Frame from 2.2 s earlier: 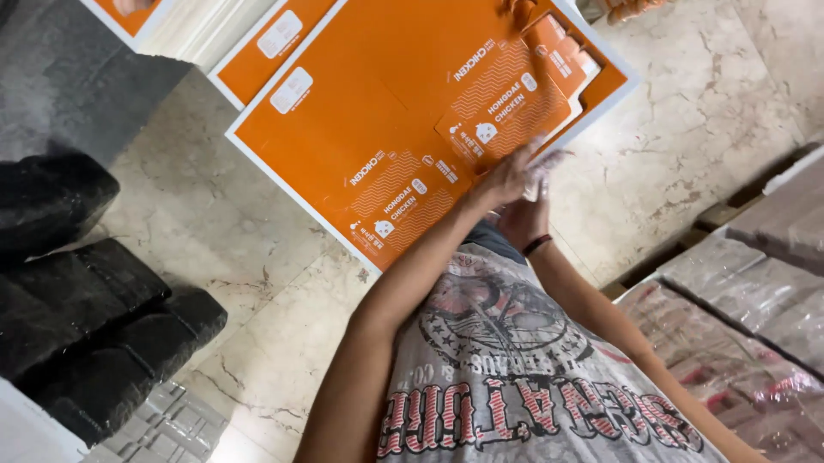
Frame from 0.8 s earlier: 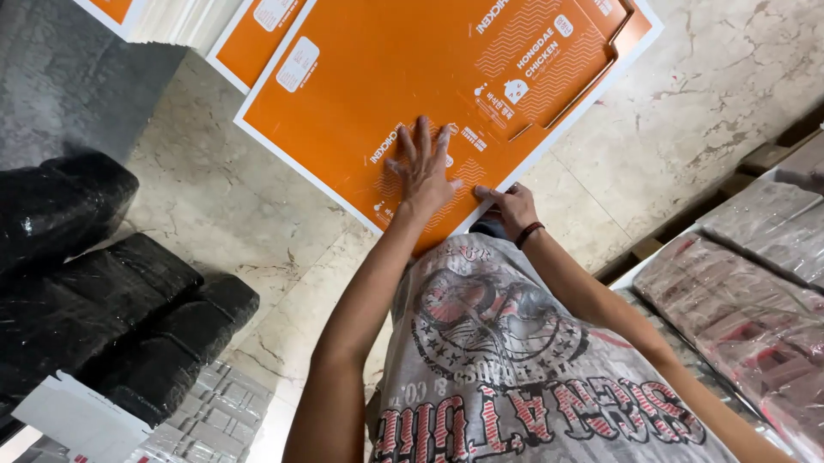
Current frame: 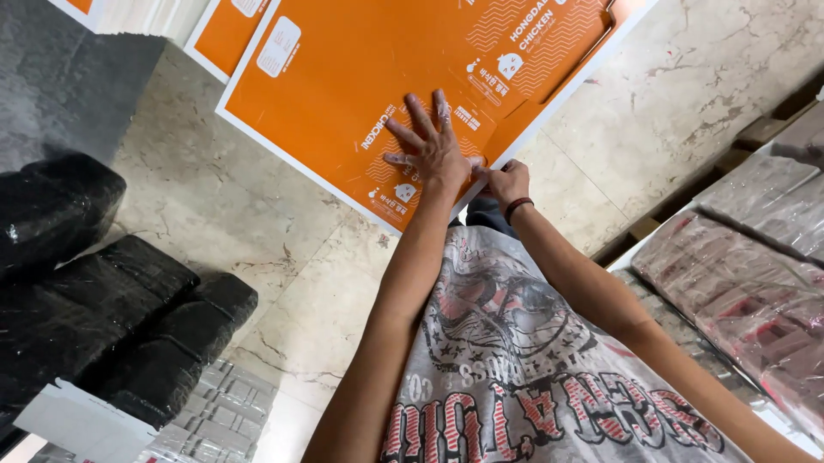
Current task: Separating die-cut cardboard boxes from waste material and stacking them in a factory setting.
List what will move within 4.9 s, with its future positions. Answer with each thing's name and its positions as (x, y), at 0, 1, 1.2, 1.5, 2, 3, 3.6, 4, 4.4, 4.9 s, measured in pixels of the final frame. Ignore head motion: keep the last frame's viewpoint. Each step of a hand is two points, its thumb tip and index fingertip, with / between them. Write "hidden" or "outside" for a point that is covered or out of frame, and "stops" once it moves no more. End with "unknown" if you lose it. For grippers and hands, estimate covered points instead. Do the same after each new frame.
orange die-cut cardboard sheets with white border: (431, 62) (438, 50) (433, 49) (434, 47) (431, 59) (419, 96) (438, 56) (441, 35) (420, 29) (411, 47)
left hand: (475, 163)/(436, 95) (452, 165)/(435, 93) (464, 149)/(431, 89) (477, 122)/(449, 45) (450, 137)/(434, 67) (416, 186)/(397, 121) (357, 198)/(380, 195) (356, 194)/(382, 203) (344, 198)/(380, 212) (337, 183)/(372, 185)
right hand: (478, 165)/(491, 171) (476, 166)/(487, 173) (503, 123)/(500, 135) (488, 122)/(486, 133) (509, 128)/(504, 141) (405, 229)/(410, 253) (430, 251)/(444, 258) (366, 190)/(399, 187) (362, 193)/(393, 190) (335, 186)/(374, 172)

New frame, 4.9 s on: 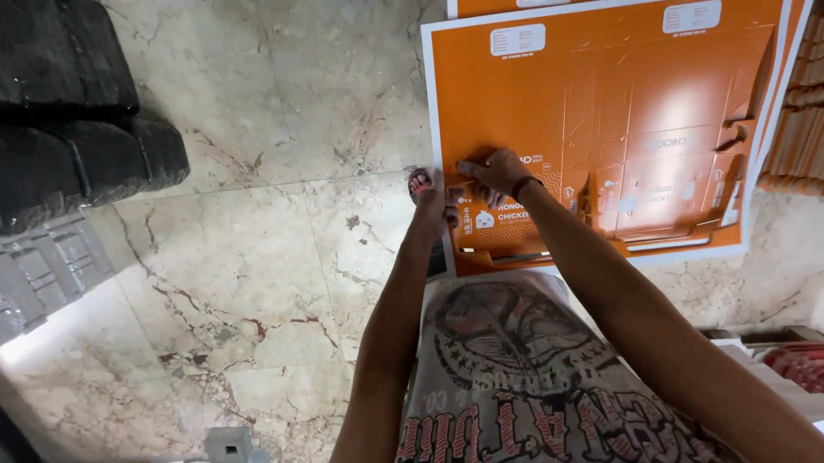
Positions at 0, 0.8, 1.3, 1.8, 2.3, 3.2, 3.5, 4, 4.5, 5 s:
orange die-cut cardboard sheets with white border: (603, 135) (589, 136) (605, 150) (609, 152) (581, 137) (583, 132) (584, 123) (588, 122) (606, 126) (598, 127)
left hand: (436, 165)/(461, 191) (432, 176)/(459, 185) (464, 173)/(467, 175) (491, 251)/(496, 237) (464, 221)/(446, 197) (572, 140)/(542, 88) (572, 142)/(541, 89) (564, 144)/(537, 88) (564, 147)/(545, 87) (556, 154)/(543, 153)
right hand: (449, 171)/(480, 185) (452, 172)/(476, 190) (502, 162)/(516, 177) (587, 207)/(602, 201) (577, 187)/(584, 196) (589, 151)/(575, 176) (587, 152)/(575, 178) (590, 155)/(582, 179) (621, 151)/(612, 187) (594, 158)/(583, 192)

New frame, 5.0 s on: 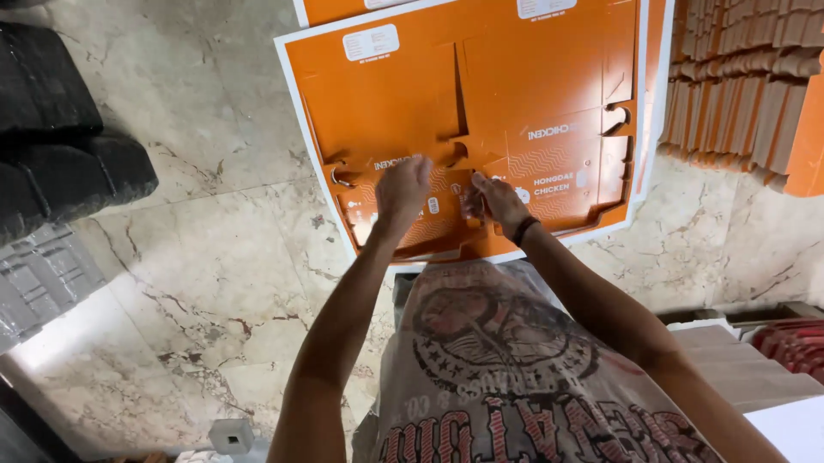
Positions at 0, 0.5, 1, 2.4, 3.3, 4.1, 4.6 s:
orange die-cut cardboard sheets with white border: (470, 135) (477, 136) (469, 133) (479, 131) (472, 175) (721, 301) (509, 175)
left hand: (435, 164)/(430, 162) (483, 166)/(472, 176) (479, 161)/(472, 190) (473, 179)/(464, 182) (482, 70)/(467, 25) (508, 213)/(480, 184) (423, 234)/(424, 230)
right hand: (468, 167)/(465, 200) (517, 157)/(500, 186) (478, 149)/(493, 173) (530, 168)/(530, 204) (505, 246)/(493, 243) (680, 361)/(694, 366) (558, 119)/(565, 54)

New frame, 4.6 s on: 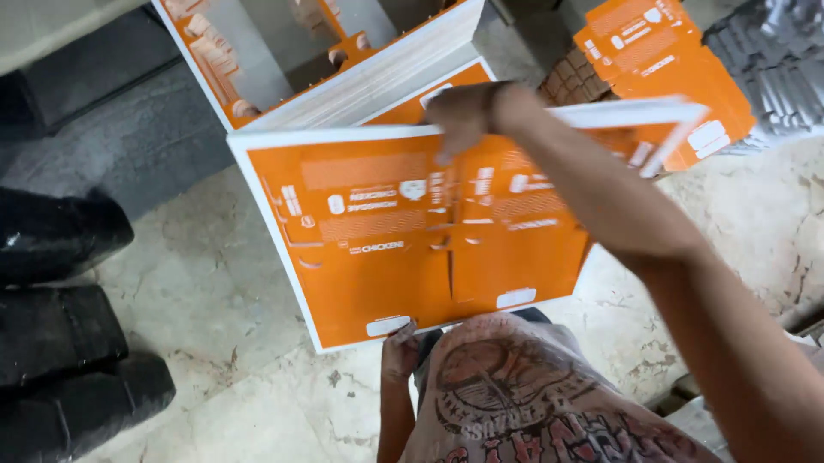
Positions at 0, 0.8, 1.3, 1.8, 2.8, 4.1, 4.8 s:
orange die-cut cardboard sheets with white border: (451, 231) (420, 225) (422, 211) (418, 207) (415, 204) (422, 206) (436, 207)
left hand: (414, 320)/(415, 318) (373, 363)/(345, 382) (377, 331)/(342, 360) (542, 211)/(506, 180) (533, 234)/(506, 179) (519, 236)/(518, 202) (470, 272)/(511, 249)
right hand: (443, 165)/(432, 134) (551, 234)/(556, 236) (550, 224)/(549, 222) (555, 228)/(554, 221) (550, 228)/(557, 221) (573, 229)/(571, 237) (505, 260)/(501, 282)

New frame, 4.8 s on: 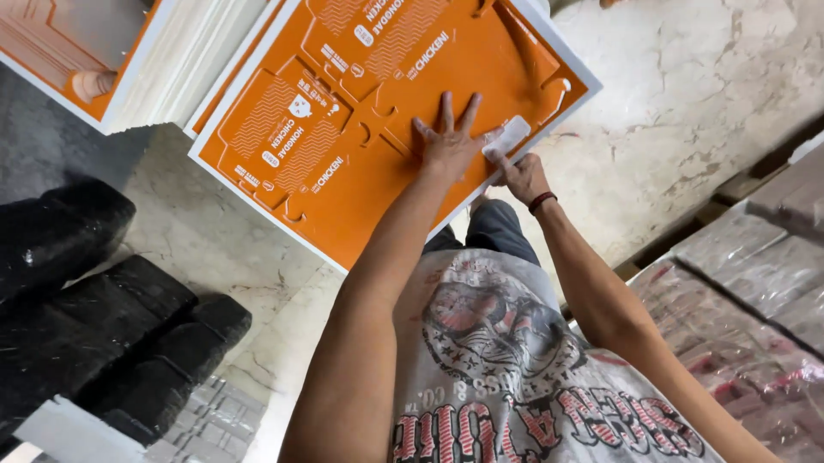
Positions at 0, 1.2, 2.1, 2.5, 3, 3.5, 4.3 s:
orange die-cut cardboard sheets with white border: (393, 109) (387, 117) (369, 125) (359, 128) (347, 129) (333, 139) (346, 137)
bundle of orange box blanks: hidden hidden (445, 49) (453, 39) (450, 41) (505, 17) outside
left hand: (455, 175)/(499, 133) (473, 174)/(480, 113) (562, 134)/(543, 137) (550, 150)/(534, 148) (488, 194)/(484, 177) (479, 200)/(471, 194) (488, 140)/(496, 167)
right hand: (491, 154)/(492, 180) (456, 191)/(453, 195) (588, 82)/(575, 84) (541, 91)/(526, 127) (518, 77)/(515, 86) (598, 38)/(596, 43) outside

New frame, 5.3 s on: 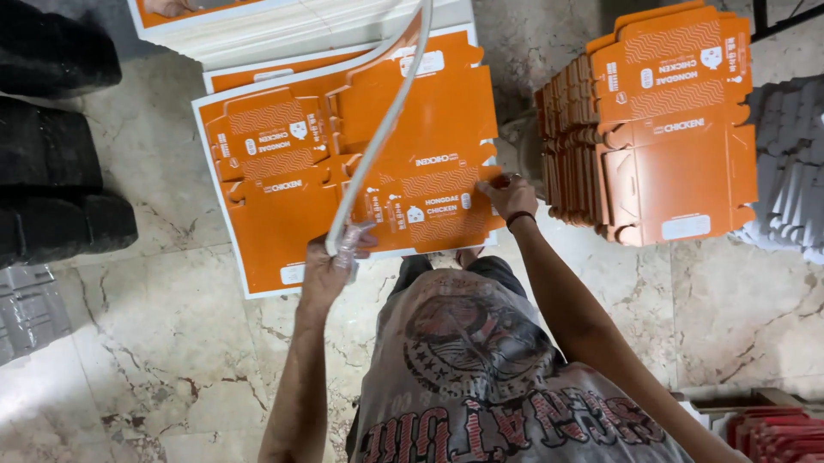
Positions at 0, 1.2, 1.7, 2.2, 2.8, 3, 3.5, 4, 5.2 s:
orange die-cut cardboard sheets with white border: (322, 167) (346, 166) (346, 166) (346, 166) (346, 166) (346, 166) (346, 166) (348, 176) (351, 176)
orange box blank: (422, 152) (658, 180) (686, 134) (678, 131) (657, 138) (653, 138) (655, 173) (655, 173) hidden
left hand: (358, 229)/(373, 238) (573, 157)/(568, 118) (638, 49)/(639, 8) (658, 13)/(628, 17) (644, 39)/(639, 18) (638, 43)/(634, 20) (427, 166)/(410, 129) (350, 238)/(324, 194) (346, 256)/(336, 199)
right hand: (478, 183)/(502, 181) (691, 299)/(656, 282) (667, 230)/(649, 256) (732, 184)/(747, 195) (728, 192)/(746, 185) (722, 190)/(738, 185) (617, 265)/(618, 264) (389, 251)/(378, 252) (349, 258)/(363, 269)

